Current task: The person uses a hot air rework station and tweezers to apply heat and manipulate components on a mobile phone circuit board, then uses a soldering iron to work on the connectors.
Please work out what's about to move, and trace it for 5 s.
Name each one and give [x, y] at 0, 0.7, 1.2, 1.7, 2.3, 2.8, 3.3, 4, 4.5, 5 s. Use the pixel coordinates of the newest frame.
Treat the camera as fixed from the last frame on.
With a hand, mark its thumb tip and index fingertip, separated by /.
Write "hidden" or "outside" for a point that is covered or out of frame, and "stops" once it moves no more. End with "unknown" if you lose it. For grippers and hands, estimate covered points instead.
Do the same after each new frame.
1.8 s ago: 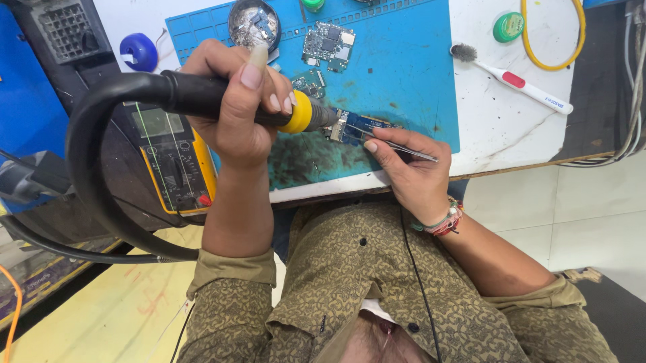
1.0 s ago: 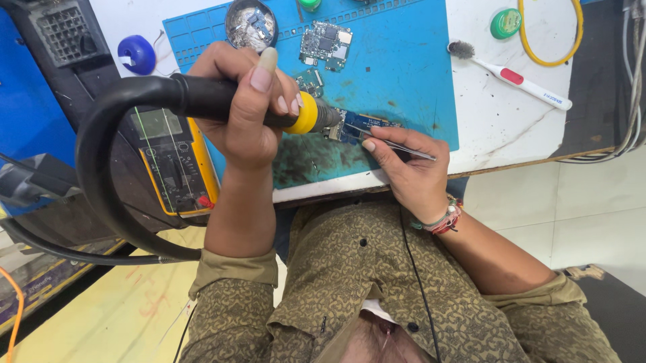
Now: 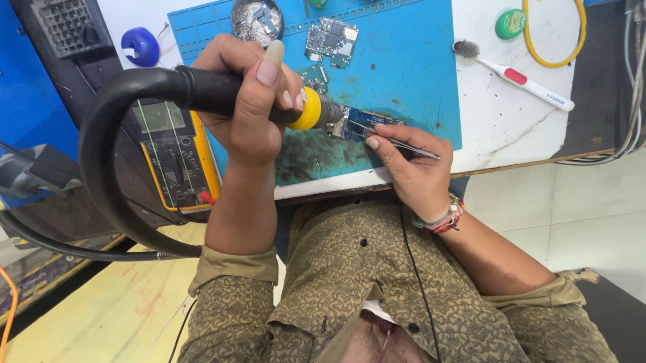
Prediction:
black and yellow hot air gun: [268, 102] [262, 102] [262, 102] [268, 101] [293, 76] [328, 58] [329, 57] [331, 57] [330, 59] [325, 58]
left hand: [264, 61]/[265, 84] [254, 63]/[256, 83] [255, 61]/[256, 81] [265, 59]/[262, 79] [314, 24]/[300, 51] outside/[356, 41] outside/[359, 41] outside/[361, 41] outside/[361, 42] outside/[355, 42]

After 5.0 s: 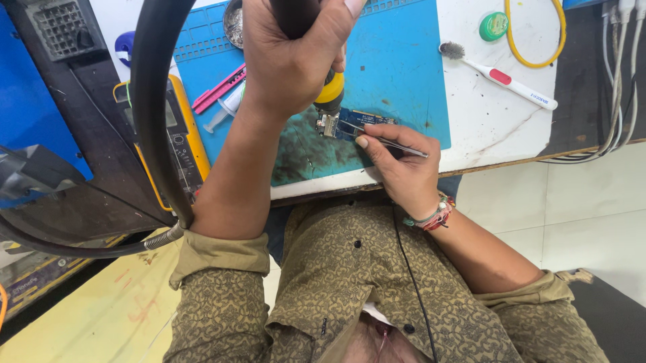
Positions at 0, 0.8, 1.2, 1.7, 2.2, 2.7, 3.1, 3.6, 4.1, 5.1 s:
black and yellow hot air gun: [314, 56] [309, 58] [304, 58] [301, 59] [299, 61] [301, 59] [239, 125] [175, 256] [172, 267] [157, 287]
metal tweezers: [385, 140] [384, 141] [384, 140] [385, 140] [384, 141] [386, 139] [387, 142] [377, 150] [373, 152] [351, 160]
small metal shield cover: [330, 125] [330, 125] [330, 125] [330, 125] [330, 125] [330, 125] [330, 125] [330, 125] [330, 125] [308, 131]
left hand: outside/[342, 40] [351, 0]/[335, 46] [344, 0]/[330, 45] [340, 1]/[329, 44] [338, 4]/[330, 44] [332, 4]/[326, 41] [215, 92]/[215, 99] [120, 283]/[135, 274] [115, 300]/[134, 287] [95, 336]/[119, 315]
right hand: [364, 141]/[367, 129] [364, 140]/[366, 128] [364, 140]/[366, 128] [365, 141]/[366, 129] [365, 141]/[367, 129] [366, 141]/[368, 129] [369, 145]/[371, 127] [362, 151]/[364, 134] [356, 153]/[357, 134] [342, 158]/[343, 146]

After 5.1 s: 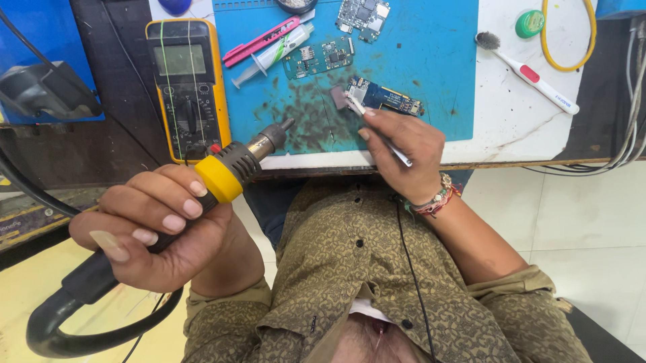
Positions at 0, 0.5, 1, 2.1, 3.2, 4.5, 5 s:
black and yellow hot air gun: [184, 205] [91, 216] outside [39, 96] stops
metal tweezers: [378, 129] [397, 125] [370, 136] [380, 113] [405, 87] stops
small metal shield cover: [339, 98] [322, 90] stops
round tin of small parts: hidden hidden hidden hidden hidden outside [340, 107]
left hand: [109, 247]/[133, 234] [16, 322]/[46, 236] outside/[29, 139] [78, 163]/[125, 142] [370, 119]/[357, 73] [317, 120]/[303, 107] [358, 132]/[318, 77]
right hand: [369, 128]/[373, 114] [407, 116]/[408, 100] [397, 114]/[398, 99] [378, 112]/[399, 81] [416, 110]/[431, 91] outside [380, 123]/[404, 85]

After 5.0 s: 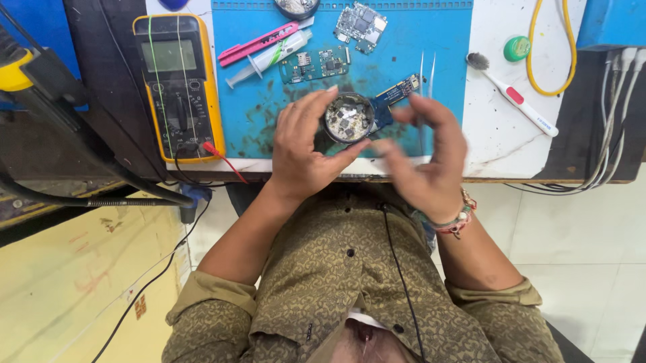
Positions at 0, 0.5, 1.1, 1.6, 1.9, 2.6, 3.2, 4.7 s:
metal tweezers: [424, 103] [415, 132] [435, 134] [423, 144] [442, 141] [427, 156] [416, 151] [409, 154]
round tin of small parts: [349, 118] [359, 121] [369, 124] [370, 122] [370, 122] [366, 119] [367, 121] [360, 116]
left hand: [364, 143]/[332, 87] [374, 151]/[324, 79] [377, 157]/[337, 89] [377, 153]/[337, 92] [376, 151]/[338, 97] [365, 146]/[343, 113] [362, 144]/[348, 118] [363, 137]/[335, 102]
right hand: [389, 137]/[415, 102] [405, 141]/[405, 123] [413, 133]/[410, 126] [404, 146]/[402, 140] [422, 146]/[427, 137] [399, 159]/[406, 154] [390, 156]/[393, 148] [383, 154]/[388, 145]

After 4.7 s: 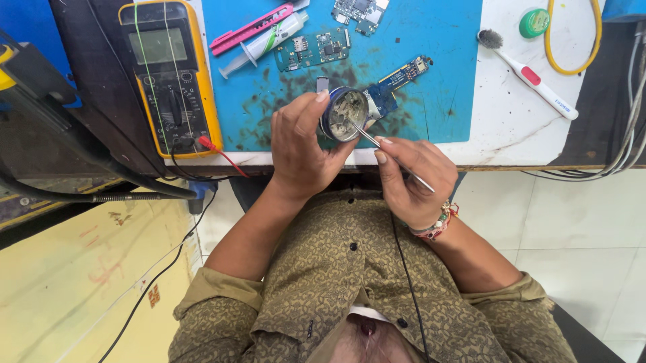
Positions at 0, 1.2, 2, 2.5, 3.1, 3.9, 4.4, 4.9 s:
metal tweezers: [395, 158] [465, 134] [421, 140] [417, 152] [407, 151] [399, 151] stops
round tin of small parts: [345, 115] [411, 5] [404, 5] stops
left hand: [358, 131]/[324, 97] [394, 36]/outside [360, 132]/[344, 84] [361, 139]/[349, 102] [353, 134]/[337, 101] [350, 128]/[334, 92] stops
right hand: [378, 149]/[384, 140] [460, 138]/[470, 120] [422, 142]/[429, 133] [415, 149]/[420, 144] [401, 145]/[407, 144] [394, 146]/[398, 144] stops

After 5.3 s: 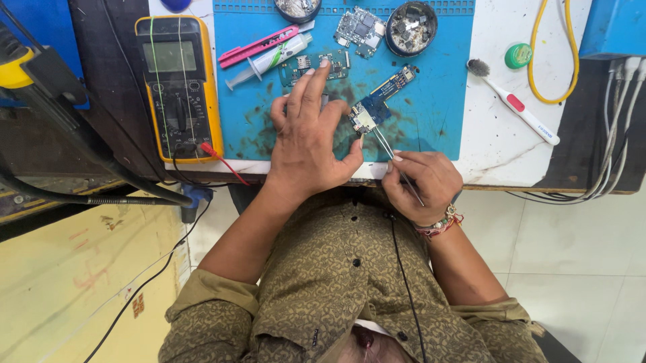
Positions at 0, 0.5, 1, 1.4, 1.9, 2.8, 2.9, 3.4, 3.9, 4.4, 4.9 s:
metal tweezers: [399, 166] [401, 169] [413, 155] [414, 129] [414, 133] [407, 133] [405, 135] [399, 145] [461, 74] [451, 68] [451, 68]
green-handled soldering iron: hidden hidden hidden outside outside outside outside outside outside outside [609, 133]
right hand: [393, 163]/[399, 160] [397, 163]/[404, 161] [407, 157]/[415, 151] [407, 138]/[411, 125] [408, 136]/[412, 129] [399, 135]/[402, 128] [395, 139]/[397, 133] [390, 147]/[392, 141] [444, 125]/[464, 103] outside [611, 126]/[611, 121]

